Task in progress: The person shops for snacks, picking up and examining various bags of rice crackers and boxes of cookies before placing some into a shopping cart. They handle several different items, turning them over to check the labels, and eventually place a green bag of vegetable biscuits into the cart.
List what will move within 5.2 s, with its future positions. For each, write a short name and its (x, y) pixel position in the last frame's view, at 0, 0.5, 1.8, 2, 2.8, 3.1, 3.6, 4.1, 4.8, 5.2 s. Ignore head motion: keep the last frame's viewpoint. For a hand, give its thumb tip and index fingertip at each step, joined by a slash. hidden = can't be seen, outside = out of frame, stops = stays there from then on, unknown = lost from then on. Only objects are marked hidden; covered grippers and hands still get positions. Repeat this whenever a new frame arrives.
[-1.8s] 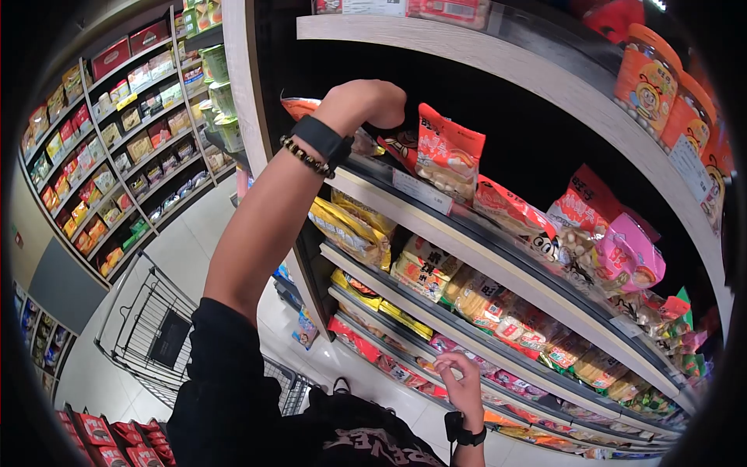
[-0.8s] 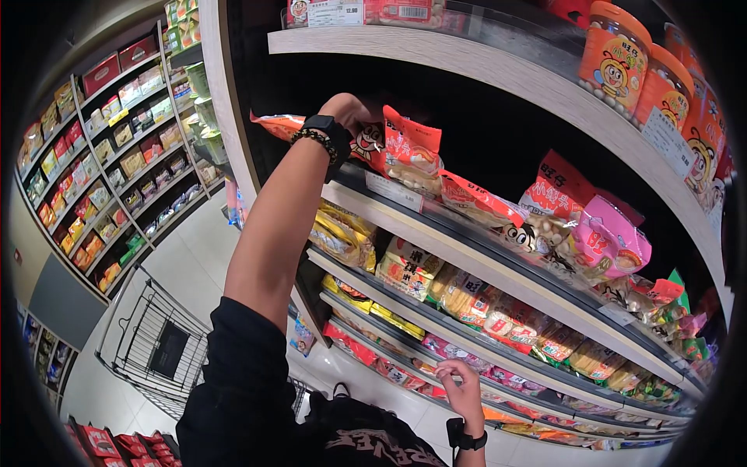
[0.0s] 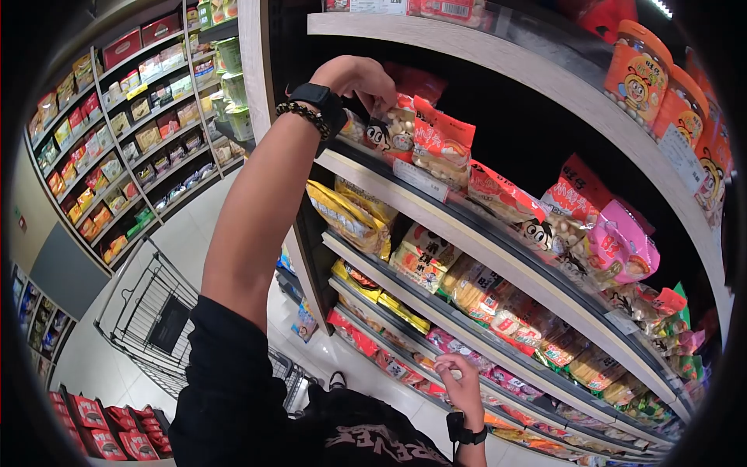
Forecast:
metal shopping cart: (163, 327) (163, 327) (163, 327) (163, 327) (193, 351) (203, 348) stops
yellow bag of seaweed rice crackers: hidden hidden (241, 354) (241, 354) (241, 354) (241, 354) (225, 359) (206, 369) (350, 384) (377, 388)
left hand: (381, 107)/(381, 112) (362, 112)/(352, 102) (376, 91)/(396, 72) (372, 87)/(398, 60) (258, 423)/(260, 416) (241, 395)/(234, 399) (224, 376)/(229, 381) (207, 383)/(201, 383) (324, 426)/(322, 407) (355, 383)/(357, 376)
right hand: (443, 368)/(439, 361) (441, 369)/(437, 363) (439, 368)/(436, 363) (440, 370)/(436, 364) (386, 392)/(373, 386) (405, 424)/(397, 417) (377, 434)/(373, 423) (356, 421)/(350, 412) (369, 402)/(376, 380) (395, 412)/(403, 390)

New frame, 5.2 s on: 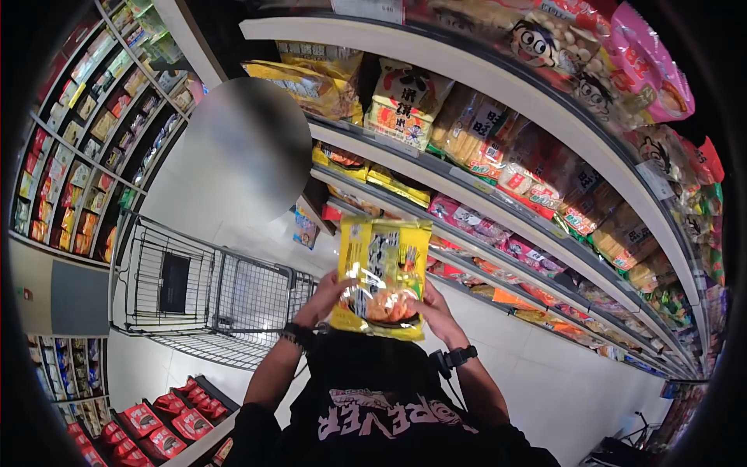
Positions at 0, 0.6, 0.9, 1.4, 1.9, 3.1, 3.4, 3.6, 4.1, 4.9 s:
metal shopping cart: (210, 298) (210, 298) (210, 298) (210, 298) (210, 298) (177, 298) (167, 295) (167, 285) (184, 266) (190, 263)
yellow bag of seaweed rice crackers: (382, 278) (380, 186) (365, 181) (381, 191) (392, 176) (392, 176) (392, 176) (392, 176) hidden hidden
left hand: (356, 278)/(358, 269) (365, 164)/(365, 159) (372, 165)/(373, 162) (377, 174)/(377, 165) (368, 207)/(368, 179) (237, 336)/(231, 321) (220, 325)/(217, 319) (208, 310)/(208, 308) (191, 291)/(191, 289) (176, 292)/(173, 287)
right hand: (407, 304)/(413, 275) (450, 331)/(450, 326) (446, 346)/(443, 340) (453, 335)/(451, 332) (450, 339)/(448, 335) (364, 315)/(366, 308) (315, 295)/(318, 291) (306, 258)/(309, 255) (287, 230)/(292, 230) (296, 214)/(299, 209)

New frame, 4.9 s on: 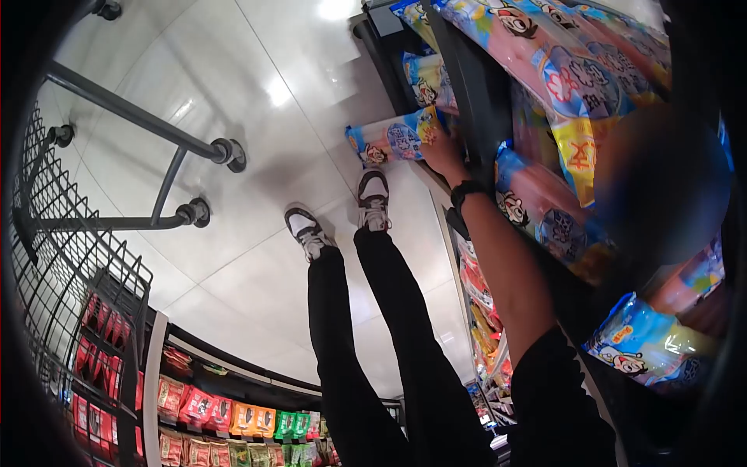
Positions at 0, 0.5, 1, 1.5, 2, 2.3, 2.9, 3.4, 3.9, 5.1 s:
metal shopping cart: (70, 257) (73, 256) (76, 254) (57, 241) (71, 256) stops
blue bag of ice pops: (394, 138) (385, 143) (374, 148) (364, 216) (482, 260) (565, 236) (560, 241) (573, 242) (560, 210) (550, 191)

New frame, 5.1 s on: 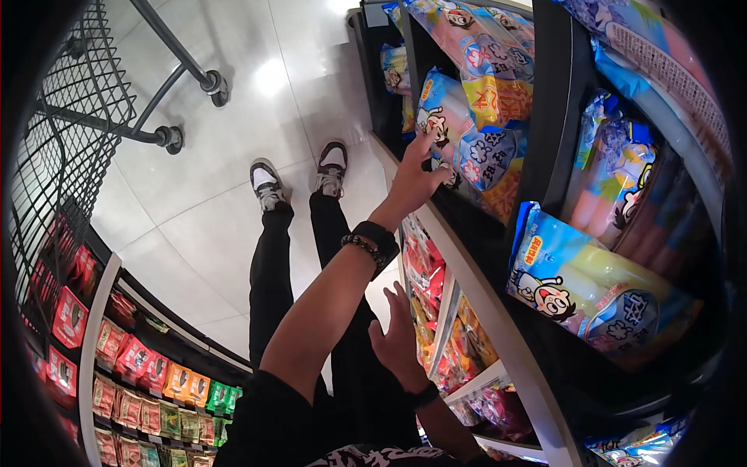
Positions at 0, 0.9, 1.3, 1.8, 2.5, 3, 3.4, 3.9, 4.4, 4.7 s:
metal shopping cart: (68, 146) (68, 146) (68, 146) hidden (86, 308) (182, 387) (211, 403) (255, 463) (296, 459) (296, 459)
left hand: (448, 174)/(434, 130) (370, 240)/(370, 203) (106, 411)/(84, 413) (91, 369)/(53, 342) (237, 420)/(229, 417) (291, 430)/(295, 429) (301, 418)/(303, 418) (357, 442)/(364, 455) outside outside
right hand: (378, 322)/(391, 290) (369, 356)/(369, 334) (380, 364)/(381, 352) (379, 402)/(380, 390) (346, 412)/(343, 405) (318, 424)/(317, 417) (319, 416)/(320, 412) (330, 399)/(330, 395) (376, 404)/(375, 398) (372, 399)/(372, 394)

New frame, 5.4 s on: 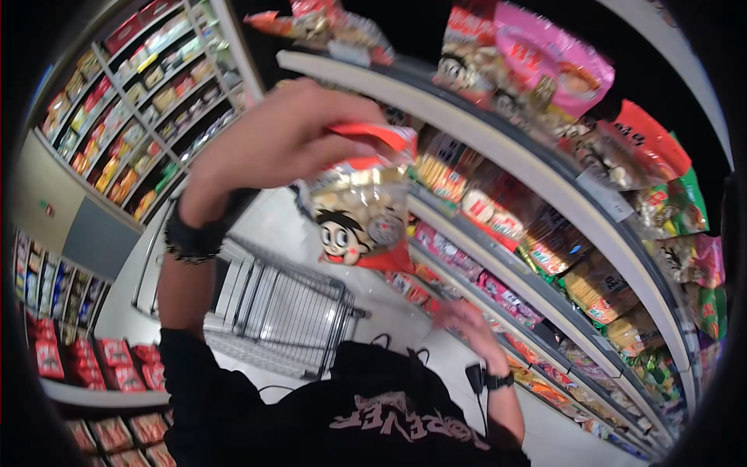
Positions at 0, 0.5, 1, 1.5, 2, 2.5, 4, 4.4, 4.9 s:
red bag of ball biscuits with cartoon boy: (362, 198) (348, 282) (299, 277) (312, 288) (328, 313) (328, 300) stops
orange and green bag of rice crackers: (444, 167) (444, 167) (444, 167) (444, 167) (444, 167) (444, 167) (454, 172) (450, 171) (431, 229)
left hand: (355, 150)/(372, 137) (319, 314)/(303, 285) (314, 299)/(320, 288) (314, 309)/(319, 304) (318, 323)/(318, 321) (308, 264)/(304, 257) (447, 165)/(433, 158) (437, 179)/(436, 153) (416, 223)/(423, 182)
right hand: (448, 323)/(442, 305) (353, 307)/(347, 295) (343, 319)/(338, 290) (376, 321)/(382, 293) (419, 375)/(427, 360) (418, 392)/(429, 381) (435, 408)/(447, 398) (432, 398)/(444, 388) (443, 354)/(456, 337)

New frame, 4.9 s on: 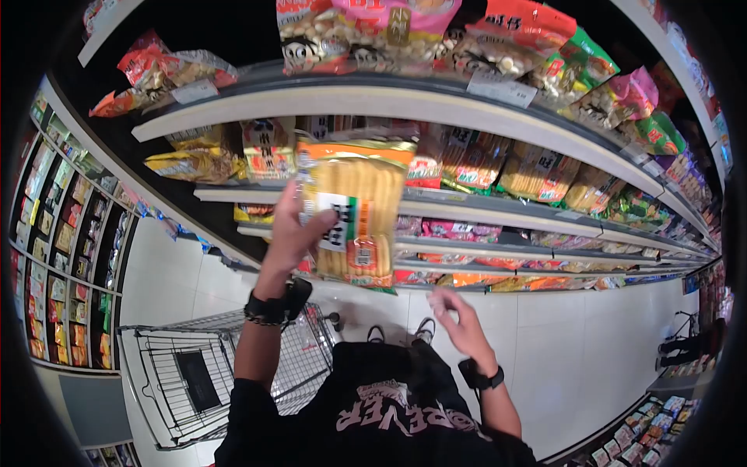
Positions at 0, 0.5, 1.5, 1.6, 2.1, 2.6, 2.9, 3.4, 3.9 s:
orange and green bag of rice crackers: (354, 212) (380, 266) (381, 246) (385, 246) (428, 244) (425, 246) (387, 268) (277, 357) (296, 333)
left hand: (337, 216)/(321, 174) (368, 264)/(359, 242) (384, 273)/(374, 244) (380, 276)/(376, 246) (418, 276)/(413, 245) (427, 275)/(415, 254) (398, 296)/(381, 274) (285, 366)/(276, 358) (297, 344)/(284, 338)
right hand: (437, 313)/(438, 292) (390, 297)/(391, 271) (400, 297)/(404, 255) (416, 281)/(427, 239) (447, 267)/(448, 236) (446, 263)/(442, 238) (409, 284)/(403, 264) (377, 328)/(365, 314) (408, 338)/(402, 324)

